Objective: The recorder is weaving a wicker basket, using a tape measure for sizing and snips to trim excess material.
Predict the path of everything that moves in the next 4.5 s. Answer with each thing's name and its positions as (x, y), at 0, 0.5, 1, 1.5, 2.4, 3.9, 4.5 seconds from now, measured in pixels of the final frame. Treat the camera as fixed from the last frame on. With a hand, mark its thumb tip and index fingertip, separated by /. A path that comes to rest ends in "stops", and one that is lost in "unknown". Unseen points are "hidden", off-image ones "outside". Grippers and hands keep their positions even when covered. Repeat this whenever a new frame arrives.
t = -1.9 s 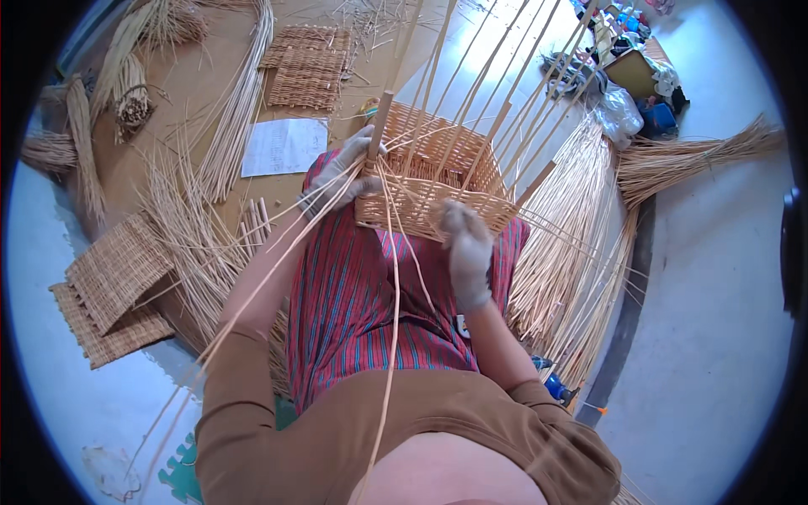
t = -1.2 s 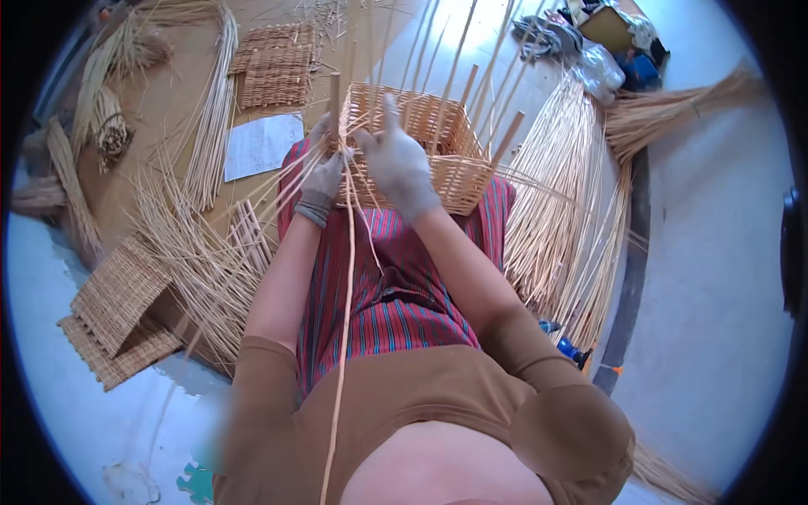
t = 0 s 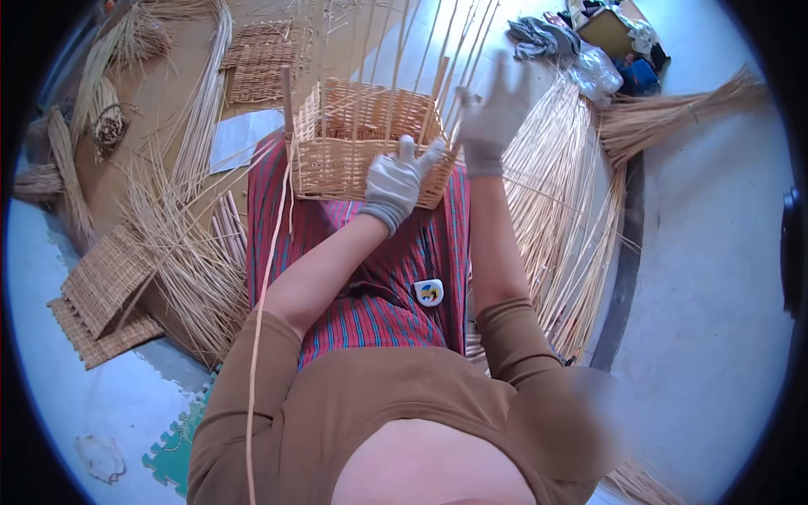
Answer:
left hand: (407, 166)/(439, 138) (303, 168)/(291, 139) (304, 171)/(297, 144) (330, 150)/(320, 109) (388, 169)/(404, 139) (315, 142)/(307, 123) (353, 136)/(352, 103)
right hand: (471, 90)/(497, 64) (316, 73)/(369, 97) (315, 86)/(332, 66) (408, 142)/(404, 138) (461, 155)/(474, 136) (382, 128)/(386, 102) (383, 82)/(397, 69)

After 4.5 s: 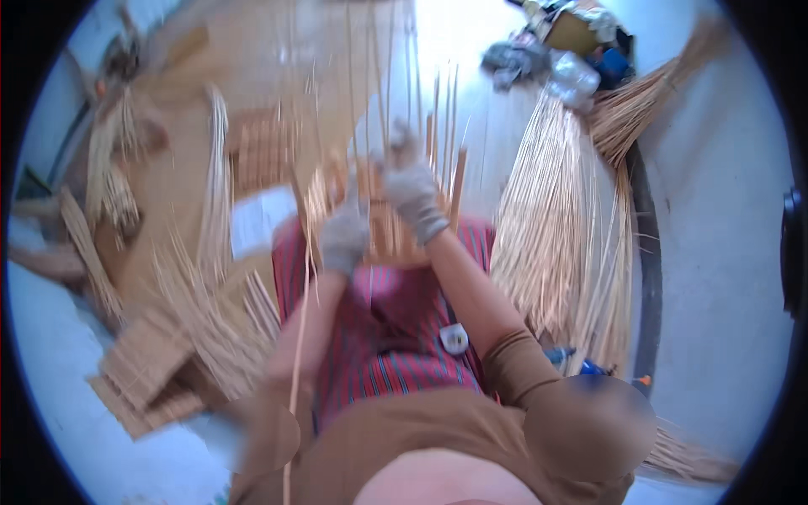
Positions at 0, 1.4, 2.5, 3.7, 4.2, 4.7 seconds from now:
left hand: (359, 210)/(351, 180) (415, 235)/(428, 191) (314, 237)/(302, 221) (393, 228)/(413, 196) (305, 231)/(297, 229) (329, 226)/(322, 206)
right hand: (374, 158)/(384, 142) (444, 155)/(456, 118) (318, 295)/(303, 282) (455, 180)/(467, 153) (381, 248)/(382, 222) (367, 231)/(364, 219)

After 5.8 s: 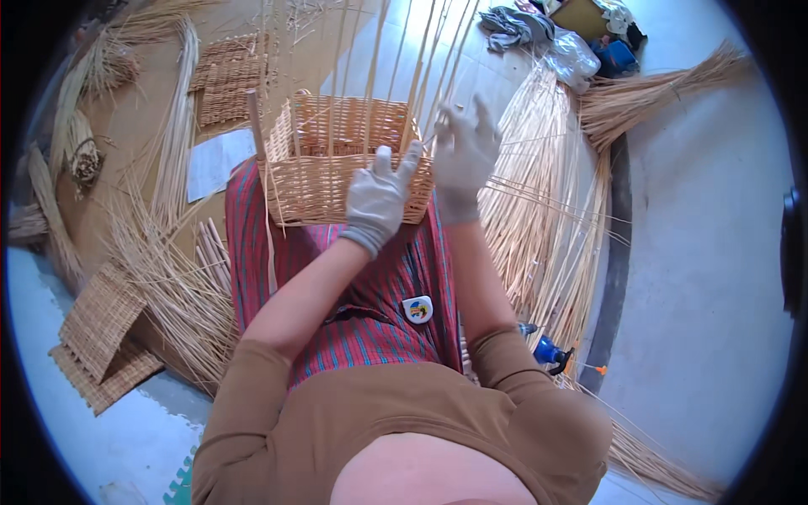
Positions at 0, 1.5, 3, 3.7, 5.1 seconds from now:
left hand: (394, 184)/(414, 145) (309, 158)/(294, 117) (270, 162)/(274, 147) (337, 186)/(332, 146) (304, 166)/(291, 143)
right hand: (453, 128)/(460, 111) (385, 132)/(373, 124) (320, 178)/(316, 162) (360, 121)/(366, 85) (295, 184)/(308, 171)

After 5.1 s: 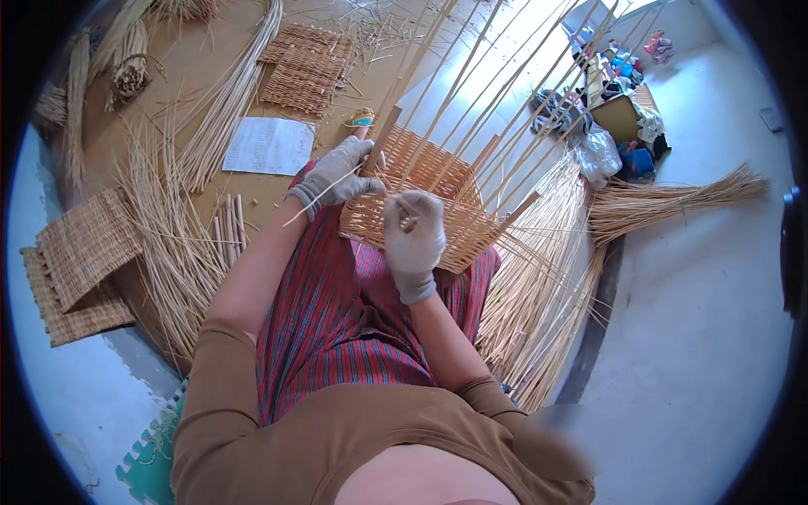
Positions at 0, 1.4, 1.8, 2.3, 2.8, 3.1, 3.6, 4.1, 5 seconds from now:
rectangular wicker basket: (423, 199) (431, 199) (422, 197) (422, 200) (413, 203) (434, 222) (423, 203) (423, 205) (417, 197)
left hand: (383, 189)/(376, 162) (377, 180)/(375, 146) (372, 179)/(376, 162) (362, 170)/(351, 161) (473, 243)/(473, 205) (435, 278)/(452, 237) (363, 197)/(365, 153) (346, 194)/(350, 175) (348, 181)/(349, 164)
right hand: (386, 204)/(404, 198) (328, 218)/(335, 185) (430, 175)/(435, 164) (504, 266)/(508, 253) (476, 249)/(472, 242) (508, 234)/(496, 227) (458, 247)/(470, 235) (331, 281)/(338, 260) (401, 125)/(422, 85)

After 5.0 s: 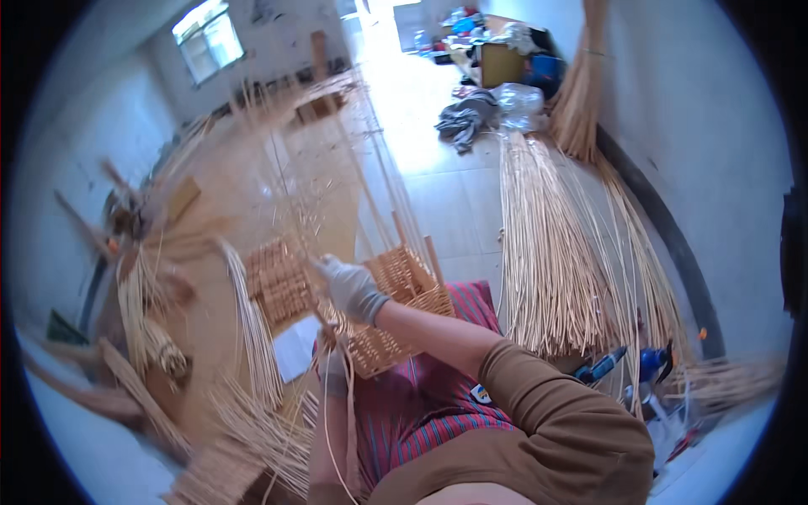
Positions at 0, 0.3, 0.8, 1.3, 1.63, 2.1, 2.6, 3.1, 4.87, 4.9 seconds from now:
left hand: (343, 336)/(335, 326) (338, 336)/(324, 323) (360, 335)/(351, 324) (356, 318)/(354, 328) (354, 323)/(361, 333) (362, 325)/(356, 312) (362, 324)/(354, 308) (374, 336)/(350, 313) (377, 326)/(354, 302) (377, 324)/(355, 301)
right hand: (324, 286)/(309, 255) (402, 322)/(396, 306) (383, 320)/(381, 288) (376, 323)/(378, 312) (377, 326)/(379, 314) (377, 328)/(379, 312) (383, 322)/(383, 313) (381, 329)/(382, 309) (400, 337)/(394, 315) (405, 343)/(398, 325)

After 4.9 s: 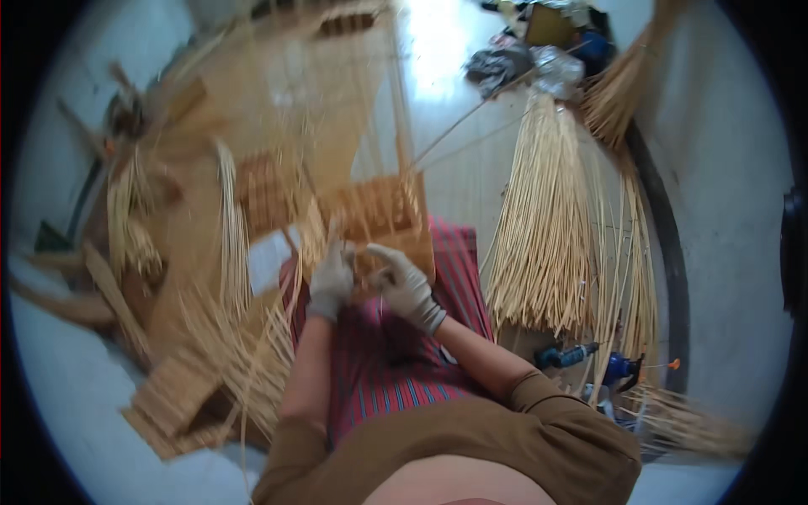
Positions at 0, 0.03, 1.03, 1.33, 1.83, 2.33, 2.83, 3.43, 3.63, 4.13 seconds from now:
left hand: (355, 251)/(336, 222) (355, 249)/(338, 220) (407, 259)/(404, 225) (431, 246)/(415, 203) (372, 238)/(369, 225) (416, 252)/(408, 228) (345, 279)/(333, 254) (340, 279)/(333, 244) (370, 270)/(370, 236) (380, 262)/(376, 241)
right hand: (376, 269)/(375, 243) (380, 276)/(377, 255) (455, 187)/(459, 173) (471, 197)/(457, 189) (416, 220)/(424, 204) (423, 209)/(434, 201) (380, 253)/(379, 250) (362, 190)/(363, 151) (417, 218)/(415, 194) (440, 253)/(440, 239)

